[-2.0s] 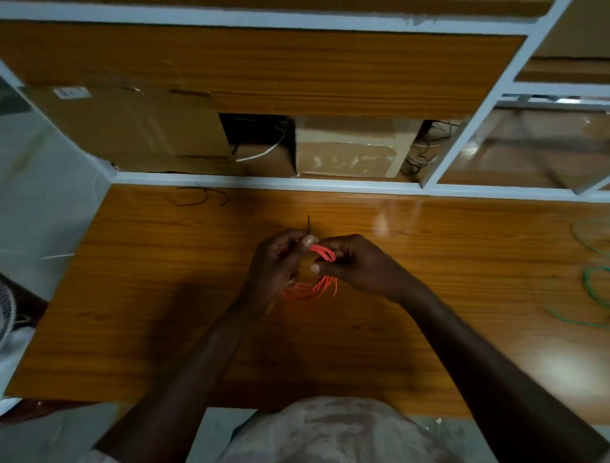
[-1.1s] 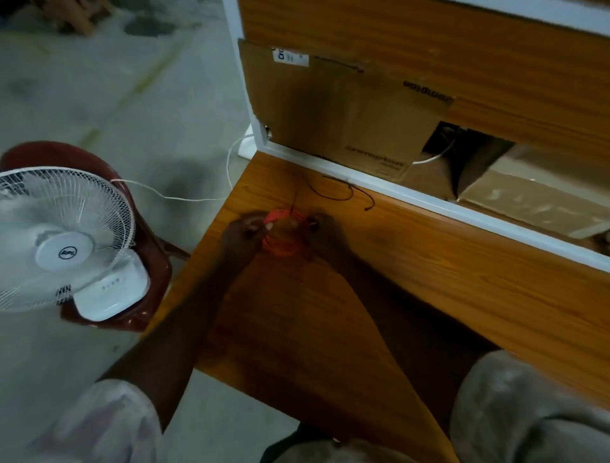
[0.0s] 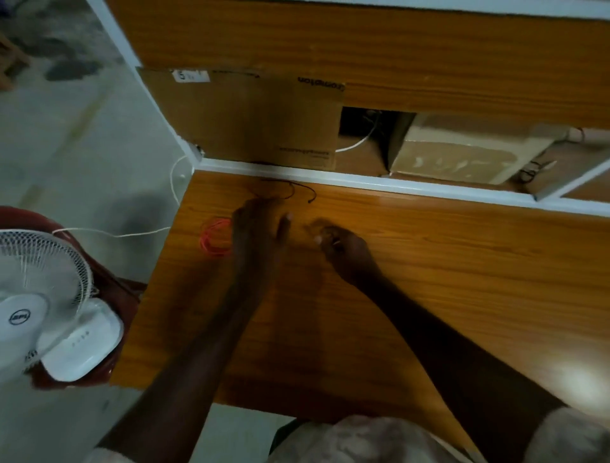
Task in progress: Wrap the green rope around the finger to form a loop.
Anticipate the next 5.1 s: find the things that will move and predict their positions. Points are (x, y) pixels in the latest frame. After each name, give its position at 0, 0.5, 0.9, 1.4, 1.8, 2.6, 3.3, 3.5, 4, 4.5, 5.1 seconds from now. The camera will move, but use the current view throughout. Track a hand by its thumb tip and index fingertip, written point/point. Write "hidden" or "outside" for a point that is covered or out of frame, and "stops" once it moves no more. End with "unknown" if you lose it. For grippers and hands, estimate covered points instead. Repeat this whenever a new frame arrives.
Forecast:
green rope: outside outside outside outside outside outside outside outside outside (601, 304) (522, 295)
left hand: (288, 215)/(281, 204) (511, 270)/(507, 255) outside outside outside outside outside outside outside outside outside/(590, 308)
right hand: (318, 236)/(316, 231) (502, 274)/(496, 261) outside outside outside outside outside outside outside outside outside

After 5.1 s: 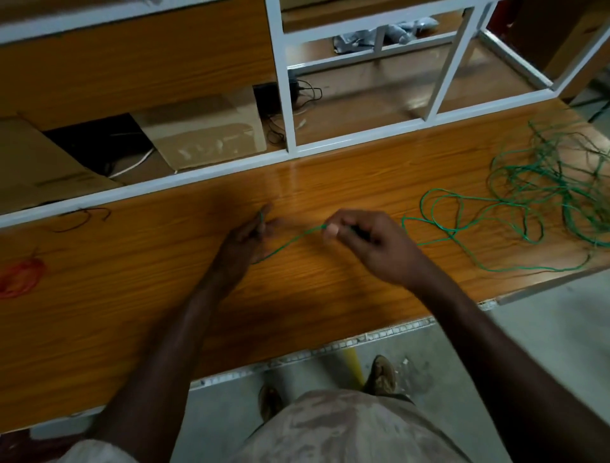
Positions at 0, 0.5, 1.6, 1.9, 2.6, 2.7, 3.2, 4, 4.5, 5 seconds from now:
green rope: (319, 229) (312, 249) (267, 255) (303, 258) (286, 233) (280, 223) (266, 224) (288, 242) (262, 207) (293, 240)
left hand: (272, 233)/(269, 215) (303, 260)/(329, 248) (257, 209)/(256, 191) (306, 260)/(315, 250) (273, 211)/(297, 195) (267, 202)/(287, 186) (273, 223)/(275, 200) (270, 226)/(297, 208) (257, 196)/(260, 174) (294, 237)/(303, 245)
right hand: (331, 227)/(324, 237) (347, 184)/(345, 194) (316, 269)/(308, 282) (356, 183)/(352, 199) (324, 255)/(320, 261) (316, 271)/(310, 274) (317, 251)/(314, 263) (342, 214)/(340, 225) (303, 297)/(287, 292) (346, 212)/(347, 224)

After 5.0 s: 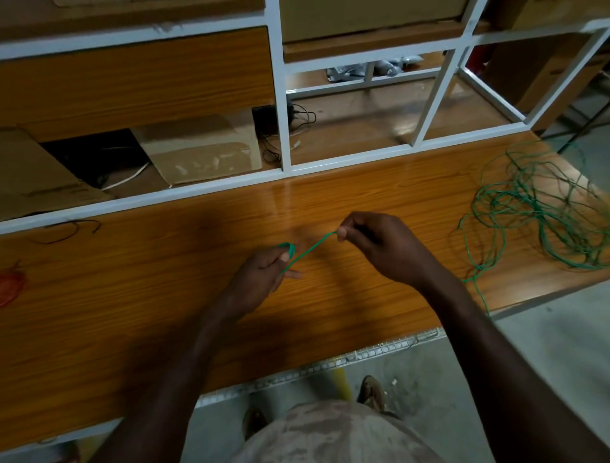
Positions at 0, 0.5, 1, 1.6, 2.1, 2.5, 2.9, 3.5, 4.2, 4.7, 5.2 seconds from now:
green rope: (289, 256) (291, 257) (256, 224) (291, 261) (285, 254) (272, 241) (264, 227) (298, 259) (260, 229) (279, 239) (295, 257)
left hand: (290, 253)/(298, 261) (277, 237)/(303, 224) (245, 203)/(258, 189) (295, 253)/(311, 257) (276, 234)/(304, 223) (264, 221)/(284, 207) (265, 219)/(275, 212) (292, 256)/(318, 255) (249, 210)/(264, 194) (285, 235)/(295, 230) (290, 250)/(316, 243)
right hand: (342, 230)/(342, 241) (334, 238)/(336, 248) (305, 303)/(292, 293) (353, 200)/(350, 203) (327, 236)/(326, 240) (301, 283)/(288, 275) (295, 313)/(286, 314) (336, 199)/(333, 207) (303, 295)/(287, 292) (323, 255)/(321, 265) (344, 212)/(341, 224)

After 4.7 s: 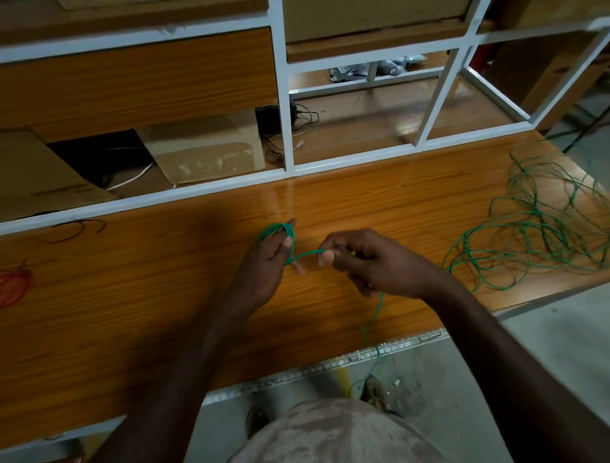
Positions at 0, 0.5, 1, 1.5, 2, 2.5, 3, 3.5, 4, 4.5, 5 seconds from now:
green rope: (282, 239) (298, 257) (273, 236) (276, 226) (292, 265) (294, 248) (276, 223) (290, 249) (303, 260) (282, 231) (263, 225)
left hand: (288, 235)/(298, 229) (293, 249)/(319, 242) (263, 218)/(282, 204) (283, 223)/(294, 219) (292, 256)/(312, 271) (279, 232)/(305, 215) (266, 208)/(284, 194) (296, 244)/(302, 265) (299, 248)/(324, 241) (269, 212)/(298, 196) (268, 220)/(285, 224)
right hand: (326, 254)/(324, 264) (346, 212)/(344, 224) (304, 283)/(304, 293) (312, 281)/(317, 292) (335, 181)/(335, 199) (325, 241)/(331, 257) (301, 304)/(288, 305) (338, 251)/(331, 255) (329, 220)/(334, 230) (315, 264)/(307, 268) (300, 301)/(300, 308)

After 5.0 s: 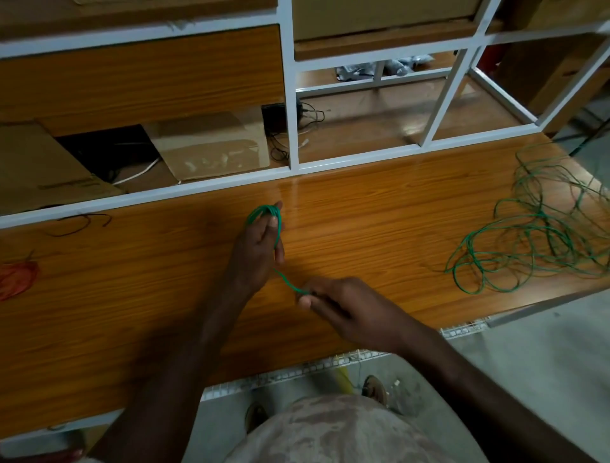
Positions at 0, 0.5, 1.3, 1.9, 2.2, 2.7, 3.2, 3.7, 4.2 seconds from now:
green rope: (268, 221) (311, 270) (292, 244) (263, 207) (253, 228) (305, 270) (270, 233) (278, 227) (307, 262)
left hand: (273, 217)/(289, 221) (312, 260)/(326, 284) (283, 232)/(306, 215) (259, 199)/(275, 188) (261, 228)/(273, 222) (295, 256)/(328, 251) (259, 224)/(276, 198) (288, 225)/(297, 214) (293, 250)/(327, 228)
right hand: (304, 298)/(304, 305) (348, 199)/(346, 207) (326, 254)/(320, 260) (304, 284)/(295, 290) (332, 252)/(328, 267) (348, 202)/(346, 216) (329, 259)/(323, 268) (332, 273)/(332, 276) (346, 211)/(346, 223)

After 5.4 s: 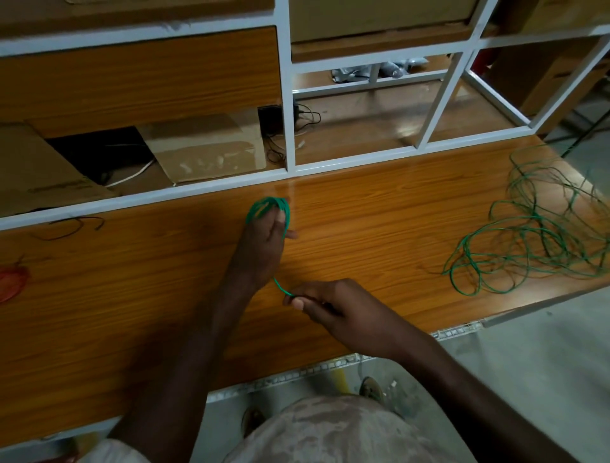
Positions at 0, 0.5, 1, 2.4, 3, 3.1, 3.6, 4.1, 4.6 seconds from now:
green rope: (272, 212) (295, 273) (290, 246) (306, 270) (302, 266) (304, 266) (318, 254) (293, 255) (157, 286)
left hand: (280, 212)/(293, 210) (291, 264)/(315, 261) (280, 240)/(315, 216) (300, 256)/(340, 256) (287, 236)/(314, 257) (288, 236)/(309, 258) (304, 223)/(313, 247) (266, 227)/(290, 243) (118, 274)/(137, 274)
right hand: (298, 300)/(290, 306) (364, 210)/(359, 222) (330, 242)/(331, 254) (337, 234)/(316, 232) (332, 250)/(316, 237) (332, 243)/(314, 241) (326, 250)/(318, 205) (308, 234)/(296, 236) (164, 268)/(155, 268)

